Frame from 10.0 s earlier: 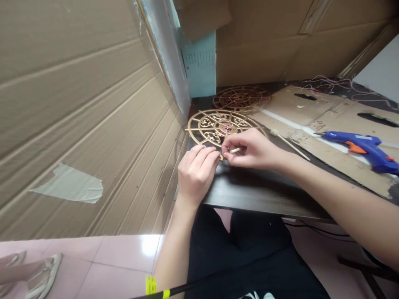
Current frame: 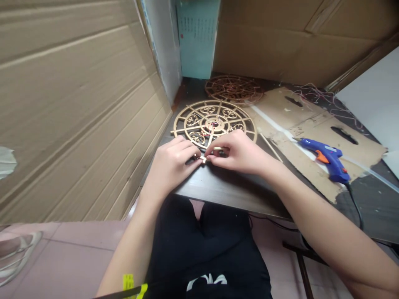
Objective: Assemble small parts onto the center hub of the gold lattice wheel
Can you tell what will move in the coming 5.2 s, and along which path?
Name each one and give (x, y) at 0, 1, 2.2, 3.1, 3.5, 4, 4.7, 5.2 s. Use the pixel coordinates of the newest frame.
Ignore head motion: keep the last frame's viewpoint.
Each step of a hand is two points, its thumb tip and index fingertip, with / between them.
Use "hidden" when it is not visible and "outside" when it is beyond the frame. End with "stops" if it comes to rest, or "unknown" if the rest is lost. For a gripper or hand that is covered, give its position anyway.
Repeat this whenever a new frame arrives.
short wooden stick: (218, 149) (209, 157) (211, 154) (211, 156) (208, 157) (220, 137) (207, 151) (212, 150)
right hand: (213, 158)/(208, 161) (210, 158)/(207, 156) (210, 156)/(208, 156) (211, 155)/(209, 159) (208, 156)/(206, 155) (209, 146)/(213, 153) (205, 152)/(206, 152) (207, 148)/(206, 148)

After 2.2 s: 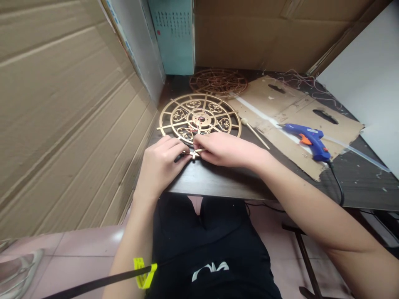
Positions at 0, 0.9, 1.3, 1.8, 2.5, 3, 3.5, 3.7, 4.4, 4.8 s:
short wooden stick: (201, 150) (200, 152) (198, 153) (206, 132) (196, 147) (201, 146) (205, 145) (203, 146) stops
right hand: (200, 152)/(198, 152) (200, 151)/(199, 155) (197, 152)/(196, 151) (196, 142)/(201, 149) (194, 149)/(195, 148) (195, 144)/(195, 144) (201, 156)/(209, 154) (202, 155)/(208, 156) stops

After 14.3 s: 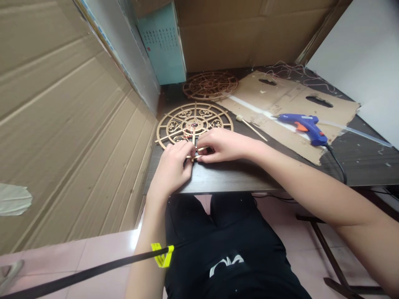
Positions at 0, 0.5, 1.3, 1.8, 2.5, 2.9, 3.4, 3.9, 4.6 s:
left hand: (188, 160)/(193, 160) (189, 158)/(193, 160) (189, 156)/(190, 162) (194, 156)/(193, 157) stops

